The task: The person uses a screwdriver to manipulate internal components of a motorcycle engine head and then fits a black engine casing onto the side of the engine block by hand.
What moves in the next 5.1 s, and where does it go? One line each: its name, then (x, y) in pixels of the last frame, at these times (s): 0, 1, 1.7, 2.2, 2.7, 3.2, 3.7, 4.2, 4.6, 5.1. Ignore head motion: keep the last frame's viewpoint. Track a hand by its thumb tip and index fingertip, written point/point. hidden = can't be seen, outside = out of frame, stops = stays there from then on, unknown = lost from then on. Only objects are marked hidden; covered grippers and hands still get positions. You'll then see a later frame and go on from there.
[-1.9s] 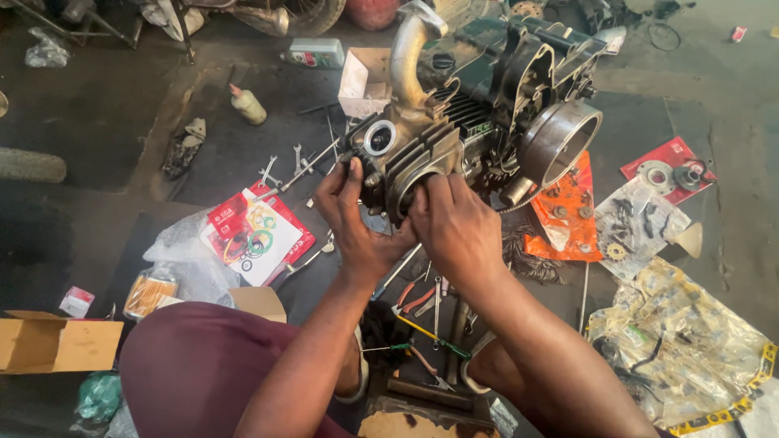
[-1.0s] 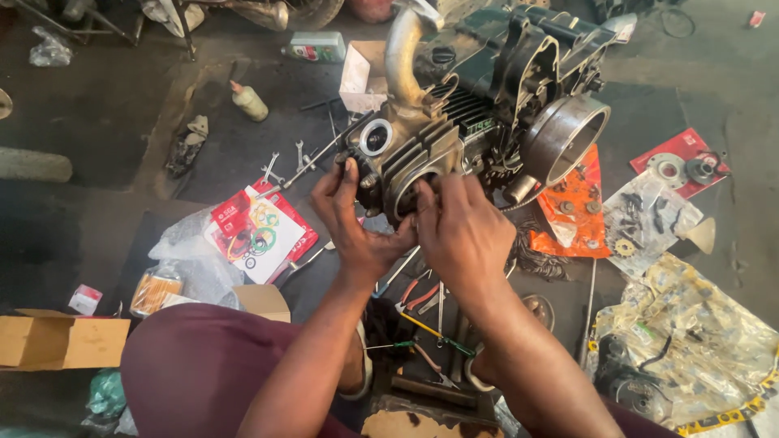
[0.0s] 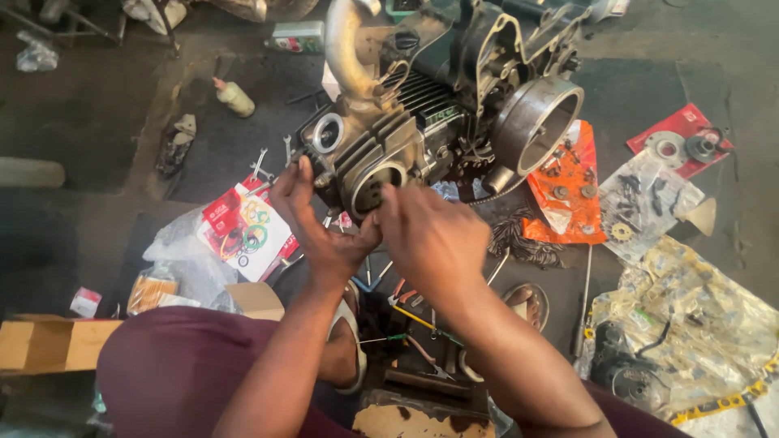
round metal flywheel rotor: (539, 124) (539, 124) (543, 112) (548, 104) (552, 109) (555, 107) (545, 116) (544, 126) (539, 123) (537, 124)
round cam sprocket: (379, 191) (383, 174) (386, 175) (385, 173) (386, 176) (382, 179) (381, 181) (379, 184) (374, 182) (373, 179)
left hand: (381, 208)/(300, 163) (381, 189)/(307, 157) (382, 188)/(311, 156) (381, 186)/(309, 155) (380, 188)/(310, 156) (373, 190)/(305, 156) (365, 193)/(304, 156) (366, 198)/(306, 157) (366, 198)/(302, 158) (376, 189)/(301, 161)
right hand: (393, 190)/(411, 214) (423, 195)/(421, 166) (516, 168)/(578, 92) (521, 153)/(582, 86) (520, 161)/(581, 84) (521, 144)/(589, 80) (510, 140)/(584, 83) (509, 172)/(558, 89) (503, 159)/(556, 88) (502, 162)/(550, 92)

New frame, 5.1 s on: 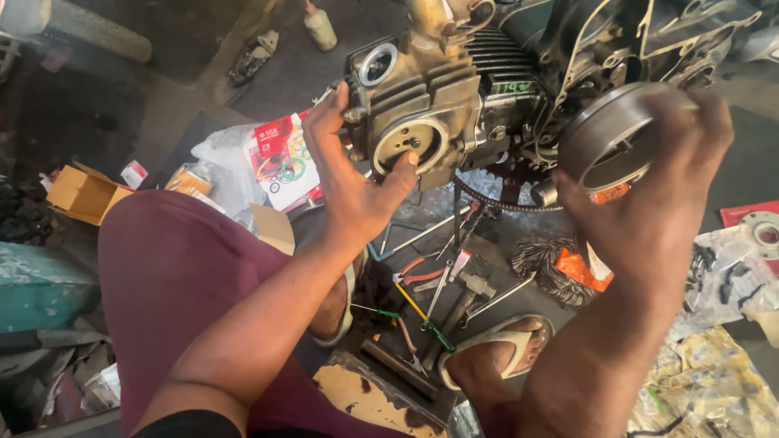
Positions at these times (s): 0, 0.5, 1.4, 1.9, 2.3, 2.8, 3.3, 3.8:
round metal flywheel rotor: (618, 136) (615, 137) (612, 139) (623, 136) (641, 139) (625, 148) (608, 160) (609, 159)
round cam sprocket: (409, 145) (407, 144) (401, 147) (403, 147) (413, 145) (402, 155) (395, 166) (402, 161)
left hand: (410, 158)/(339, 99) (419, 149)/(336, 93) (419, 145)/(334, 95) (409, 156)/(335, 95) (411, 157)/(343, 96) (415, 165)/(338, 104) (415, 172)/(337, 117) (419, 169)/(340, 108)
right hand: (562, 174)/(652, 103) (562, 181)/(645, 101) (565, 185)/(606, 125) (560, 172)/(691, 102) (576, 158)/(721, 111) (562, 193)/(697, 110) (547, 194)/(691, 131) (533, 202)/(689, 147)

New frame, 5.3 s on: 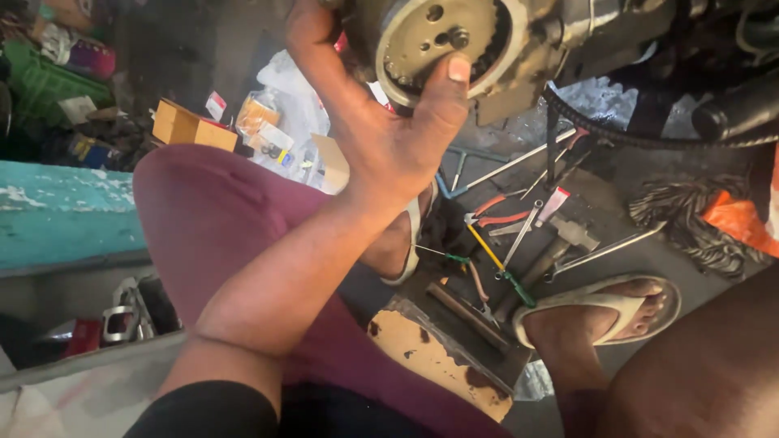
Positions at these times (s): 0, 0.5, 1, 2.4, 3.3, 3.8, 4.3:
round cam sprocket: (443, 39) (452, 64) (424, 85) (397, 147) (454, 47) (451, 55) (416, 22)
left hand: (459, 76)/(345, 14) (463, 98)/(364, 35) (447, 113)/(334, 41) (451, 136)/(331, 53) (471, 80)/outside (464, 86)/(359, 8) (465, 63)/outside

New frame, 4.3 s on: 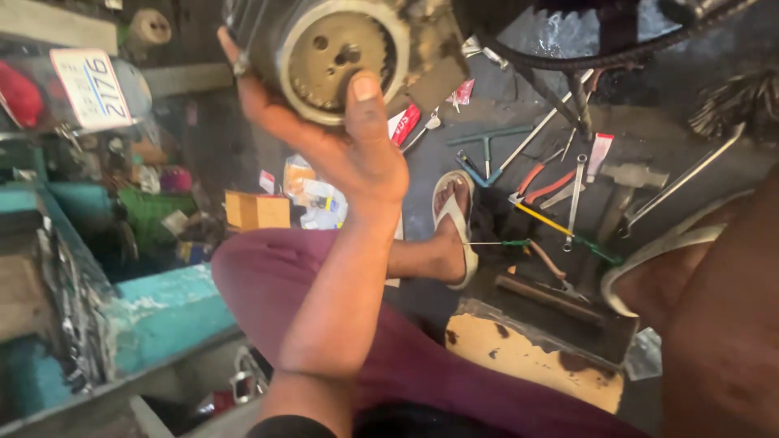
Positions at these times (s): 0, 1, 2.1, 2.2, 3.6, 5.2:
round cam sprocket: (341, 57) (363, 196) stops
black cloth rag: (491, 219) (447, 215) (437, 235) (459, 277) (525, 305) (496, 318)
left hand: (362, 87)/(247, 65) (471, 232)/(450, 221) (431, 197)/(429, 191) (436, 225)/(442, 214) (466, 325)/(447, 308) (464, 282)/(474, 264)
right hand: (653, 180)/(698, 143) outside (508, 310)/(533, 275) (508, 323)/(536, 283) (698, 235)/(714, 235) (606, 288)/(592, 246)

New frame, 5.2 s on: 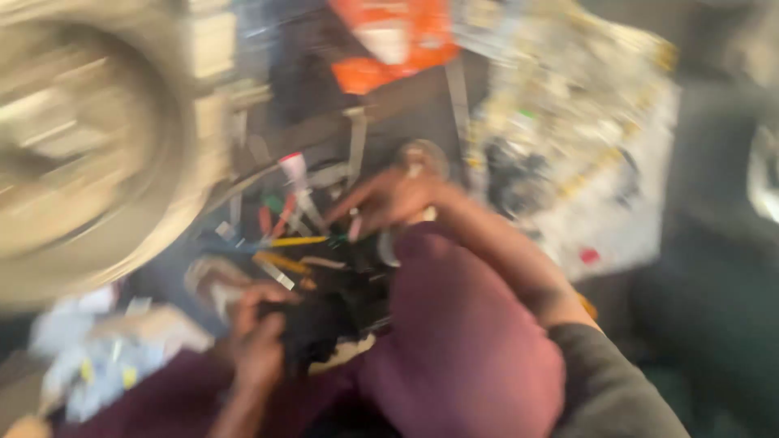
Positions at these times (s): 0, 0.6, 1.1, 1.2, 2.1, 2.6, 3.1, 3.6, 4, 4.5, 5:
black engine side casing: (519, 183) (519, 183) (507, 169) (504, 169) (612, 366) outside (203, 365) (51, 33) (66, 24) (2, 90) outside
black cloth rag: (326, 322) (306, 183) (304, 288) (302, 284) outside outside outside hidden hidden hidden hidden
left hand: (284, 317)/(278, 297) (311, 210)/(306, 189) (299, 292)/(280, 265) (305, 302)/(287, 269) outside outside (403, 378)/(102, 407) (363, 205)/(154, 208) (350, 190)/(172, 203) (327, 185)/(155, 194) (322, 176)/(152, 190)
right hand: (370, 232)/(336, 211) (351, 214)/(307, 140) (478, 201)/(528, 150) (480, 200)/(527, 152) (632, 394)/(588, 230) outside (464, 3)/outside outside outside outside outside

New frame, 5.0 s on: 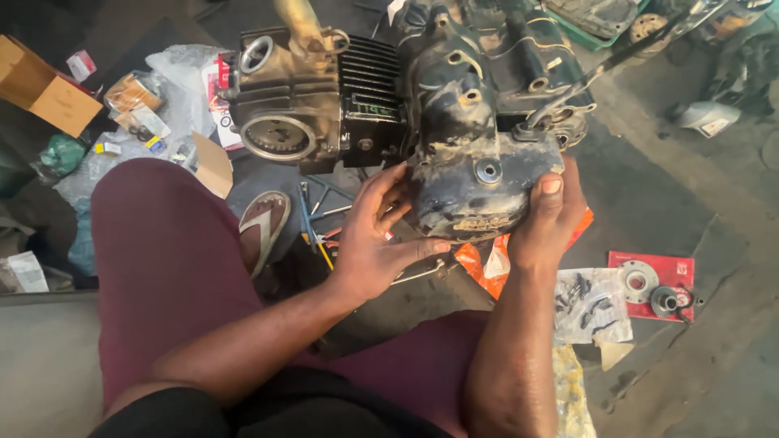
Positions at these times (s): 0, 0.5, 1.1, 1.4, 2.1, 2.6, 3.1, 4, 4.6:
black engine side casing: (481, 173) (484, 172) (482, 181) (483, 178) (479, 171) (478, 167) (482, 183) (500, 217) (502, 223)
left hand: (440, 251)/(400, 168) (444, 250)/(408, 169) (445, 254)/(406, 167) (446, 254)/(404, 169) (440, 249)/(405, 168) (438, 247)/(402, 164) (440, 258)/(403, 171) (443, 273)/(414, 191) (441, 275)/(413, 204)
right hand: (557, 184)/(531, 159) (562, 185)/(532, 151) (557, 190)/(543, 145) (560, 186)/(540, 145) (554, 177)/(526, 153) (554, 175)/(524, 152) (559, 190)/(532, 156) (566, 191)/(533, 173) (548, 171)/(537, 173)

